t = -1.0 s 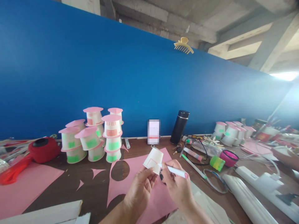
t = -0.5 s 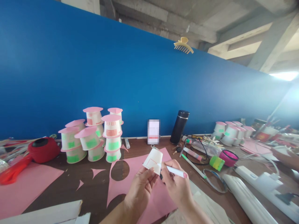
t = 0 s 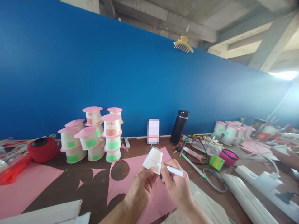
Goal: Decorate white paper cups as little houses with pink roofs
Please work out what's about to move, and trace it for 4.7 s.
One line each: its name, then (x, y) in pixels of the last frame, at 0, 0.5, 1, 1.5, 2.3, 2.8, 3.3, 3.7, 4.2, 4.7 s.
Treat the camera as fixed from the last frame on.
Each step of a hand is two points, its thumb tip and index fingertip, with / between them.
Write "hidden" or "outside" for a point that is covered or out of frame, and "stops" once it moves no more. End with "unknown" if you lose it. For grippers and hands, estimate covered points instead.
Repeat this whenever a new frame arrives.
white marker with pink end: (175, 171) (175, 171) (175, 170) (174, 171) (174, 171) (172, 172) (171, 172) (169, 173) (168, 173) (186, 169)
right hand: (163, 166)/(163, 171) (163, 166)/(162, 170) (163, 166)/(163, 171) (162, 166)/(162, 171) (162, 167)/(162, 172) (161, 167)/(161, 173) (159, 168)/(160, 174) (158, 169)/(159, 176) (158, 169)/(160, 176) (177, 157)/(176, 150)

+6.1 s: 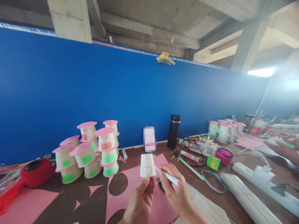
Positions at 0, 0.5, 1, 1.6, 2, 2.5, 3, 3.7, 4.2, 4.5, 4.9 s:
right hand: (161, 171)/(157, 171) (158, 174)/(158, 178) (158, 175)/(157, 179) (158, 174)/(157, 179) (158, 174)/(158, 180) (157, 174)/(158, 182) (161, 174)/(160, 176) (158, 175)/(158, 178) stops

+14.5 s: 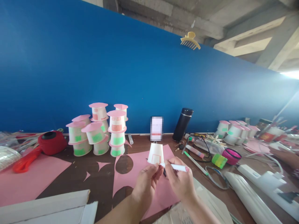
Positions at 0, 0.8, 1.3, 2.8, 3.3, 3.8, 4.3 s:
right hand: (166, 162)/(167, 170) (167, 161)/(166, 166) (167, 161)/(165, 163) (167, 161)/(166, 166) (168, 160)/(166, 163) (167, 161)/(167, 168) (166, 162)/(166, 169)

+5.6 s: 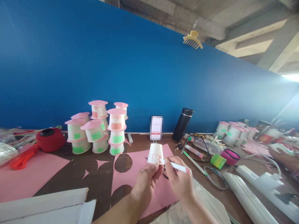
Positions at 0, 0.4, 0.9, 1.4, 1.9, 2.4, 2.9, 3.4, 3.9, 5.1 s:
white marker with pink end: (177, 166) (175, 165) (175, 166) (176, 165) (177, 165) (177, 165) (177, 165) (178, 166) (178, 165) (163, 138)
left hand: (159, 163)/(159, 165) (159, 163)/(160, 165) (158, 163)/(159, 164) (159, 163)/(161, 164) (159, 164)/(161, 166) (160, 163)/(161, 166) (159, 163)/(161, 166) (160, 163)/(160, 166) (160, 164)/(160, 167) (154, 159)/(155, 161)
right hand: (166, 160)/(165, 164) (164, 161)/(165, 168) (164, 161)/(164, 167) (167, 160)/(165, 164) (167, 159)/(166, 162) (167, 159)/(166, 161) (167, 160)/(166, 161) (168, 160)/(166, 161) (167, 160)/(166, 163) (164, 142)/(157, 129)

